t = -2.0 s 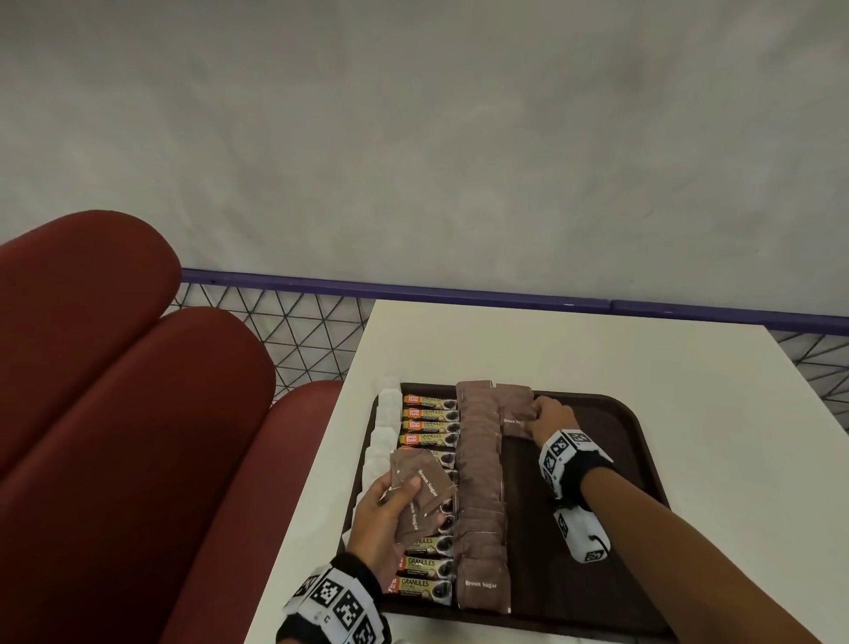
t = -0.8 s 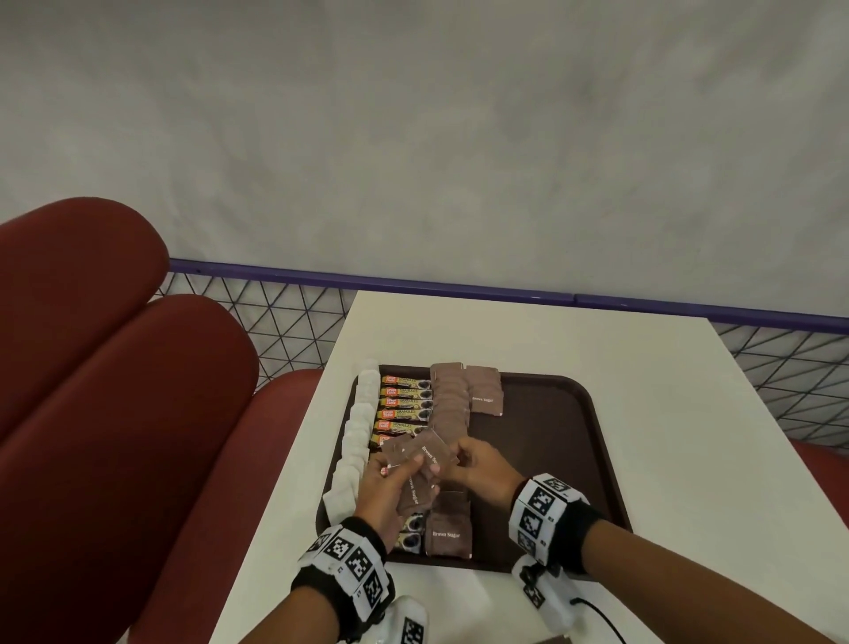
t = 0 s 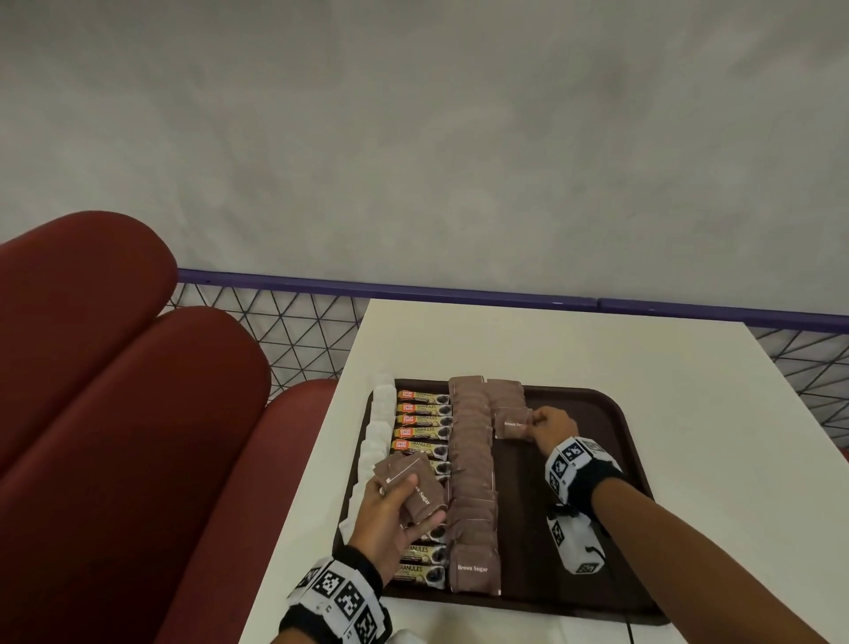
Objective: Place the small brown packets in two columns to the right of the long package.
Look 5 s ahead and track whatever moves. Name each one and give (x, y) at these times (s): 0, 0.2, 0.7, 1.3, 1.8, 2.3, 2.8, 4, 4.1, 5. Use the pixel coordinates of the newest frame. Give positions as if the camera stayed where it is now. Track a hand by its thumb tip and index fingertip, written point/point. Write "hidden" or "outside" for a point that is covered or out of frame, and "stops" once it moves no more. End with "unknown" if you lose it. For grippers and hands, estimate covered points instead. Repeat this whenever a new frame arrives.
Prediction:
small stack of brown sugar packets: (413, 485) (407, 483) (406, 482) (422, 487) (428, 500) (414, 492) (406, 490) (422, 501) (426, 502) (410, 491)
brown sugar packet: hidden hidden hidden (437, 480) (463, 469) (519, 425) (508, 429) (514, 437) (514, 437) hidden
brown sugar packet: hidden hidden hidden hidden hidden hidden hidden (466, 496) (474, 501) (509, 436)
left hand: (419, 480)/(415, 461) (414, 475)/(418, 461) (415, 484)/(419, 461) (435, 489)/(428, 464) (441, 498)/(438, 474) (423, 489)/(424, 465) (409, 493)/(413, 465) (444, 492)/(442, 484) (438, 494)/(441, 490) (413, 491)/(416, 471)
right hand: (529, 432)/(527, 427) (521, 431)/(524, 430) (518, 421)/(530, 421) (480, 464)/(487, 465) (461, 488)/(472, 479) (535, 435)/(533, 429) (512, 425)/(524, 419) (458, 495)/(452, 473) (474, 495)/(473, 484) (524, 440)/(525, 432)

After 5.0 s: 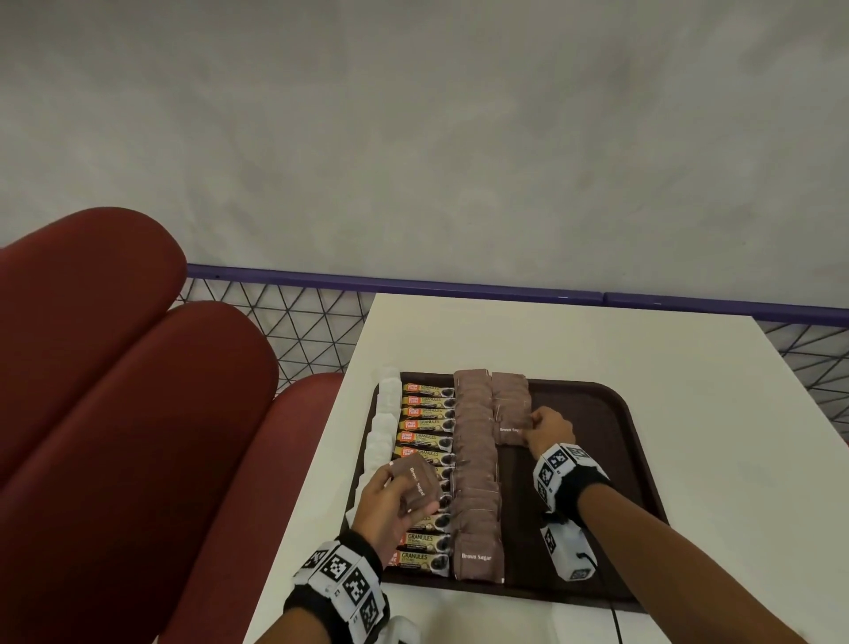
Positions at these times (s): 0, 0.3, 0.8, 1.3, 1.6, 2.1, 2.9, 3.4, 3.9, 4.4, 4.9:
small stack of brown sugar packets: (415, 481) (422, 479) (438, 488) (441, 500) hidden hidden hidden hidden hidden hidden hidden
brown sugar packet: hidden hidden hidden (464, 483) (520, 435) (518, 439) (515, 441) (515, 441) hidden hidden hidden
brown sugar packet: hidden hidden hidden hidden (424, 492) (425, 486) (423, 478) (461, 486) (520, 436) (513, 445) (513, 445)
left hand: (418, 481)/(421, 462) (426, 479)/(423, 459) (443, 489)/(426, 470) (455, 492)/(444, 476) (422, 504)/(423, 477) (417, 480)/(425, 467) (420, 479)/(419, 449) (450, 486)/(451, 470) (439, 489)/(438, 482) (440, 500)/(439, 493) (487, 582)/(494, 570)
right hand: (528, 432)/(529, 425) (526, 431)/(536, 418) (505, 429)/(509, 423) (466, 488)/(481, 483) (540, 429)/(537, 424) (535, 437)/(531, 430) (518, 425)/(536, 401) (464, 504)/(472, 490) (537, 440)/(538, 434) (523, 439)/(527, 430) (536, 454)/(546, 430)

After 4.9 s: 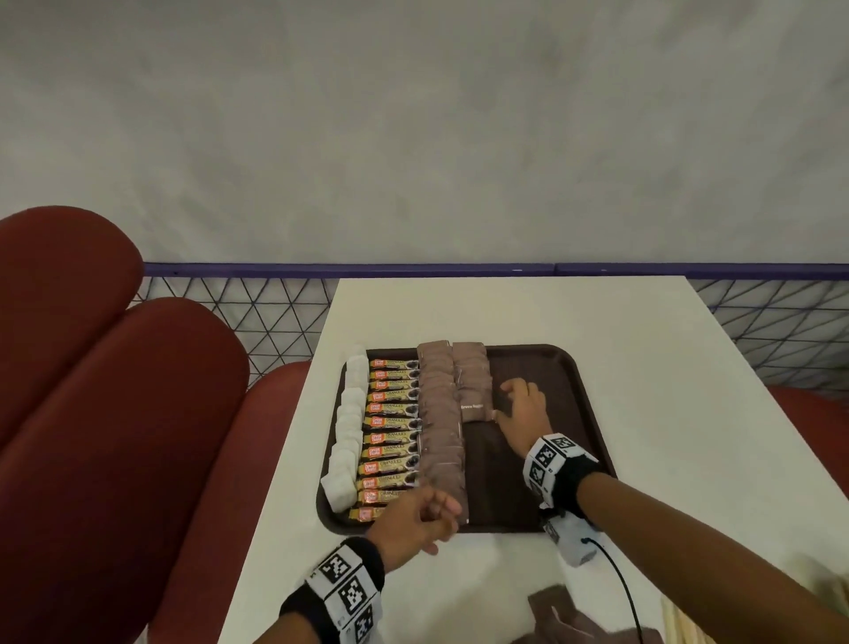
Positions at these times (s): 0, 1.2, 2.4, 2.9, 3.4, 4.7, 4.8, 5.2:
large bunch of brown sugar packets: (584, 629) outside (502, 617) (488, 619) (503, 614) (441, 541) stops
brown sugar packet: hidden outside outside outside (505, 635) (482, 592) stops
brown sugar packet: hidden hidden hidden hidden hidden (467, 548) (468, 548) (478, 523)
left hand: (452, 523)/(458, 511) outside/(529, 579) outside/(479, 577) (465, 627)/(464, 588) (446, 575)/(442, 564) (446, 519)/(453, 512) (446, 519)/(451, 510) (444, 517)/(445, 502)
right hand: (495, 411)/(503, 390) outside/(550, 579) outside/(504, 552) (495, 634)/(484, 567) (508, 622)/(500, 584) (458, 545)/(484, 536) (453, 563)/(480, 546) (476, 543)/(484, 528)

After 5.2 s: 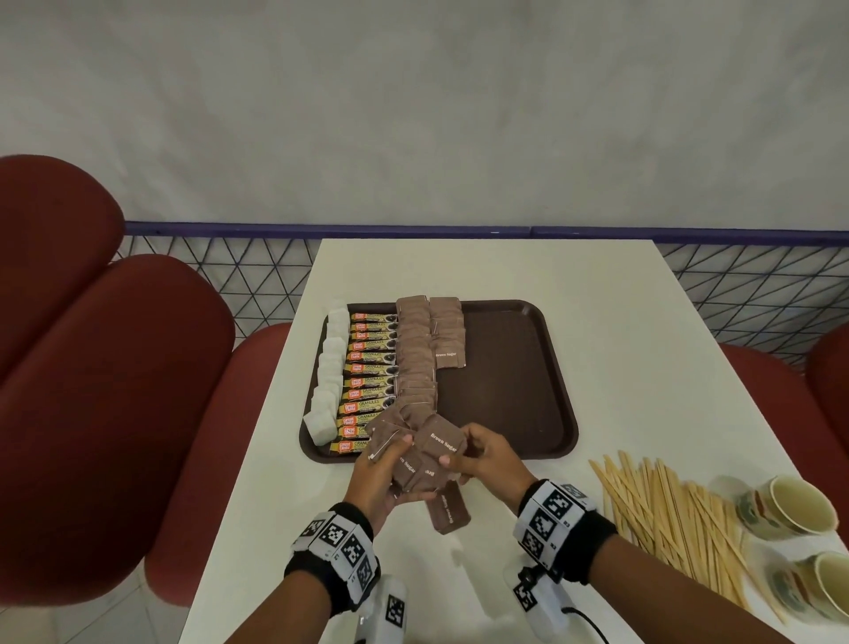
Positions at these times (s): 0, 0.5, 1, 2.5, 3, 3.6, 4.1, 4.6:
large bunch of brown sugar packets: (405, 449) (372, 458) (356, 455) (367, 442) (363, 449) (365, 447) (374, 442) (371, 443)
brown sugar packet: (442, 440) (457, 353) (449, 360) (449, 361) hidden hidden hidden hidden
brown sugar packet: hidden hidden hidden (479, 366) (453, 366) stops
left hand: (413, 438)/(414, 428) (376, 438)/(378, 430) (360, 432)/(366, 429) (378, 430)/(381, 419) (373, 436)/(370, 423) (375, 439)/(379, 425) (387, 433)/(386, 420) (379, 434)/(383, 420)
right hand: (440, 461)/(448, 447) (471, 360)/(474, 353) (455, 361)/(468, 356) (481, 369)/(482, 353) (469, 361)/(458, 360) (461, 355)/(468, 346) (402, 426)/(416, 411) (408, 428)/(423, 417)

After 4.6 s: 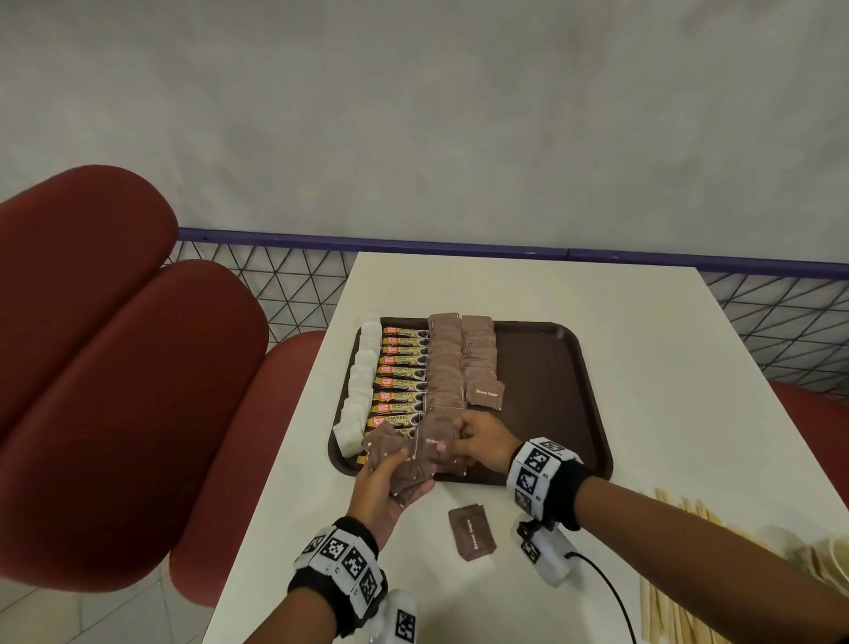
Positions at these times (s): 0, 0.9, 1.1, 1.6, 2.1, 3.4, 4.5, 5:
brown sugar packet: (436, 438) (483, 395) (483, 395) (484, 397) (484, 397) hidden hidden hidden
brown sugar packet: hidden hidden hidden (415, 453) (428, 453) (482, 405) stops
left hand: (408, 452)/(413, 438) (396, 464)/(398, 449) (394, 461)/(404, 449) (414, 458)/(416, 442) (424, 463)/(426, 446) (394, 451)/(400, 438) (412, 442)/(418, 431) (412, 446)/(419, 432)
right hand: (436, 448)/(453, 437) (495, 397)/(500, 391) (494, 398)/(501, 387) (446, 429)/(454, 428) (434, 455)/(442, 447) (494, 403)/(505, 389) (427, 460)/(438, 451) (441, 442)/(453, 434)

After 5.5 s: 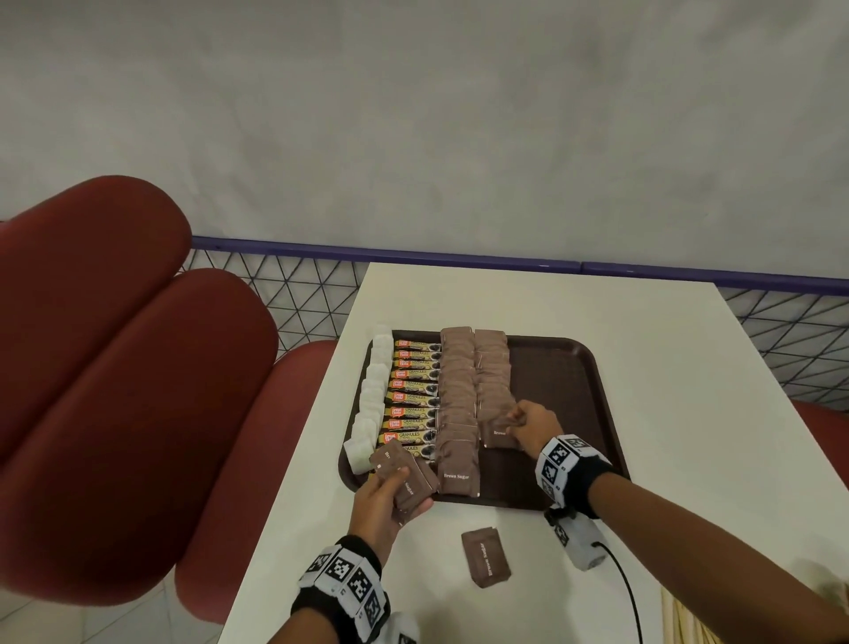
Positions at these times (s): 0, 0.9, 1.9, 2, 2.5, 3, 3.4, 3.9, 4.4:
large bunch of brown sugar packets: (405, 478) (419, 482) (415, 483) (412, 483) (402, 482) (404, 481) (419, 486) (423, 494) (412, 480)
brown sugar packet: hidden (432, 493) (505, 438) (519, 431) (498, 438) (492, 438) (501, 446) stops
brown sugar packet: hidden hidden hidden hidden hidden (405, 467) (421, 467) (439, 453) (500, 429)
left hand: (408, 472)/(413, 457) (424, 479)/(426, 459) (418, 476)/(415, 456) (413, 475)/(406, 455) (398, 472)/(403, 461) (401, 470)/(406, 457) (420, 473)/(424, 457) (425, 482)/(426, 458) (413, 479)/(399, 456)
right hand: (510, 429)/(509, 422) (469, 445)/(478, 439) (502, 445)/(509, 440) (521, 435)/(521, 430) (509, 431)/(503, 426) (488, 435)/(488, 410) (424, 484)/(438, 485) (447, 465)/(460, 460) (513, 427)/(510, 427)

